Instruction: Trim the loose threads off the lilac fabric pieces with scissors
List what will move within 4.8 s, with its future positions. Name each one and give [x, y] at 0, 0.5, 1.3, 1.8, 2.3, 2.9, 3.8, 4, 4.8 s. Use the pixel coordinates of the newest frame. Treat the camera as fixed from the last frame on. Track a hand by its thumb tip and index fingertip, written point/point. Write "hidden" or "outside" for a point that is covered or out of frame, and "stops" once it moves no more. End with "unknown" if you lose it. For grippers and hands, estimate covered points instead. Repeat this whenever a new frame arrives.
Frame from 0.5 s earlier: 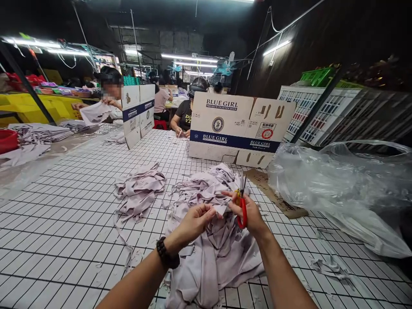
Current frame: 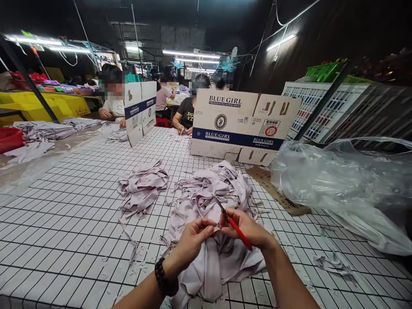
red and yellow scissors: [233, 225] [226, 247] [235, 240] [236, 231] [240, 247] [239, 246] [245, 241] [250, 220] [210, 274]
lilac fabric piece: [212, 253] [210, 268] [212, 260] [214, 252] [212, 257] [212, 259] [213, 257] [217, 251] [196, 237]
left hand: [217, 227]/[217, 226] [207, 229]/[211, 240] [219, 233]/[222, 245] [219, 223]/[225, 233] [220, 225]/[222, 235] [219, 225]/[221, 236] [218, 223]/[219, 236] [214, 221]/[217, 232] [160, 231]/[159, 246]
right hand: [221, 234]/[223, 226] [228, 245]/[226, 246] [226, 240]/[227, 224] [224, 228]/[228, 227] [230, 247]/[236, 245] [229, 246]/[237, 247] [233, 238]/[245, 245] [242, 220]/[243, 215] [220, 274]/[215, 278]

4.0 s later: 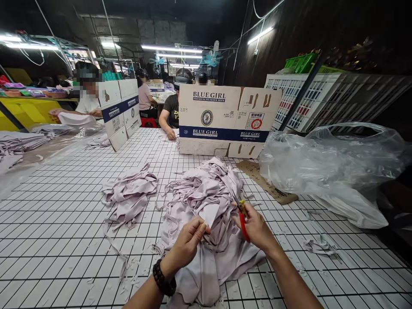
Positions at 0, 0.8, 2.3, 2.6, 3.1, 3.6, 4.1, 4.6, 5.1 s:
red and yellow scissors: [242, 215] [207, 278] [249, 222] [240, 193] [207, 254] [229, 248] [237, 246] [241, 248] [259, 271]
lilac fabric piece: [211, 253] [189, 242] [212, 233] [214, 237] [192, 265] [207, 259] [218, 255] [220, 252] [230, 260]
left hand: [206, 223]/[210, 234] [149, 242]/[149, 259] [177, 205]/[184, 214] [161, 234]/[171, 255] [179, 249]/[185, 272] [191, 251]/[193, 249] [220, 264]/[220, 276] [218, 242]/[223, 250] [232, 242]/[235, 256]
right hand: [234, 216]/[235, 211] [217, 276]/[212, 280] [243, 223]/[240, 216] [236, 196]/[236, 193] [194, 259]/[200, 248] [217, 244]/[219, 239] [228, 240]/[229, 237] [225, 244]/[230, 245] [247, 278]/[256, 272]

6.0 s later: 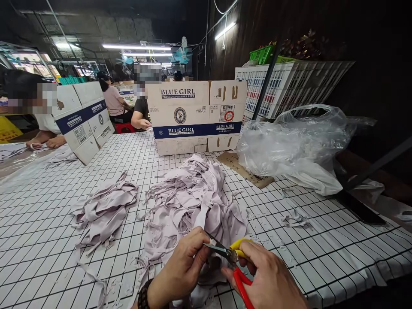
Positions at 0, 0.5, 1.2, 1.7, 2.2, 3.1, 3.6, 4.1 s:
red and yellow scissors: [234, 261] [235, 264] [231, 231] [219, 214] [233, 217] [180, 191] [198, 223] hidden
lilac fabric piece: [209, 266] [209, 268] [205, 259] [195, 242] [106, 266] [126, 245] [95, 229] [22, 216]
left hand: [209, 245]/[211, 258] [208, 245]/[209, 259] [199, 237]/[206, 251] [179, 238]/[170, 245] [64, 234]/[15, 248] [139, 214]/[138, 222] [56, 191]/[57, 204] [24, 170]/[21, 190]
right hand: [228, 266]/[239, 268] [227, 263]/[241, 271] [220, 243]/[223, 226] [220, 213]/[223, 212] [216, 227]/[224, 219] [156, 209]/[163, 199] [185, 225]/[189, 222] unknown

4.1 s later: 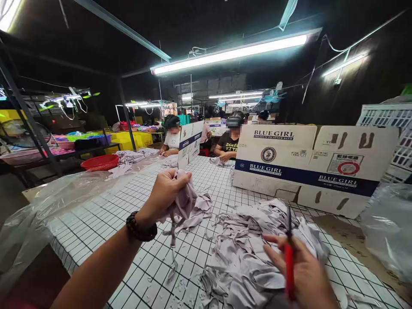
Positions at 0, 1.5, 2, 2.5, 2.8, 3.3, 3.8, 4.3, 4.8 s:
red and yellow scissors: hidden [269, 261] [317, 304] outside outside outside outside outside outside
lilac fabric piece: [183, 197] [182, 191] [192, 201] hidden hidden hidden hidden hidden hidden
small pile of lilac fabric pieces: [193, 211] [193, 211] [191, 203] [197, 174] [191, 178] stops
lilac fabric piece: hidden hidden hidden hidden [264, 286] [264, 308] outside outside outside
left hand: [193, 174]/[184, 183] [194, 174]/[192, 173] [198, 186]/[197, 182] [212, 180]/[208, 177] [251, 279]/[254, 271] [247, 287]/[248, 289] outside outside outside

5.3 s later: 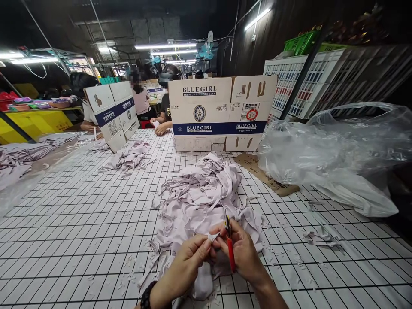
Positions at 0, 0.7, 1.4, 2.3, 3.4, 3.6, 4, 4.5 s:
red and yellow scissors: [229, 241] [233, 238] [242, 255] [238, 258] [251, 221] [220, 206] [233, 201] [220, 246]
lilac fabric piece: [206, 256] [210, 252] [212, 252] [209, 256] [215, 244] [212, 242] [195, 241] [195, 265]
left hand: [214, 242]/[216, 258] [213, 238]/[218, 246] [215, 234]/[218, 247] [215, 239]/[215, 253] [212, 237]/[215, 250] [210, 240]/[213, 253] [171, 228]/[173, 243] [195, 243]/[202, 269]
right hand: [212, 242]/[222, 237] [215, 234]/[225, 233] [233, 267]/[242, 258] [229, 265]/[243, 265] [233, 215]/[242, 222] [211, 212]/[221, 208] [214, 201]/[225, 200] [195, 247]/[209, 246]

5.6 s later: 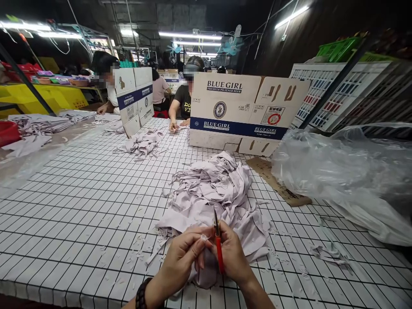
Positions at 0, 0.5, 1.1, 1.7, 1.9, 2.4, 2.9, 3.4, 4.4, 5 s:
red and yellow scissors: [218, 240] [233, 258] [232, 261] [232, 260] [231, 259] [238, 247] [226, 233] [233, 201] hidden [241, 262]
lilac fabric piece: [204, 256] [207, 256] [206, 261] [206, 260] [205, 259] [207, 255] [179, 235] [151, 164] stops
lilac fabric piece: hidden hidden hidden hidden hidden hidden hidden [218, 214] [210, 240] [205, 246]
left hand: [204, 240]/[213, 247] [207, 238]/[210, 249] [205, 242]/[209, 254] [208, 241]/[209, 255] [208, 240]/[209, 254] [207, 237]/[212, 251] [178, 215]/[176, 224] [187, 163]/[180, 165] [208, 244]/[209, 250] [205, 242]/[206, 248]
right hand: [201, 243]/[209, 236] [221, 268]/[233, 259] [223, 266]/[233, 263] [220, 260]/[230, 262] [220, 258]/[231, 264] [218, 255]/[223, 245] [209, 234]/[218, 234] [232, 199]/[234, 199] unknown

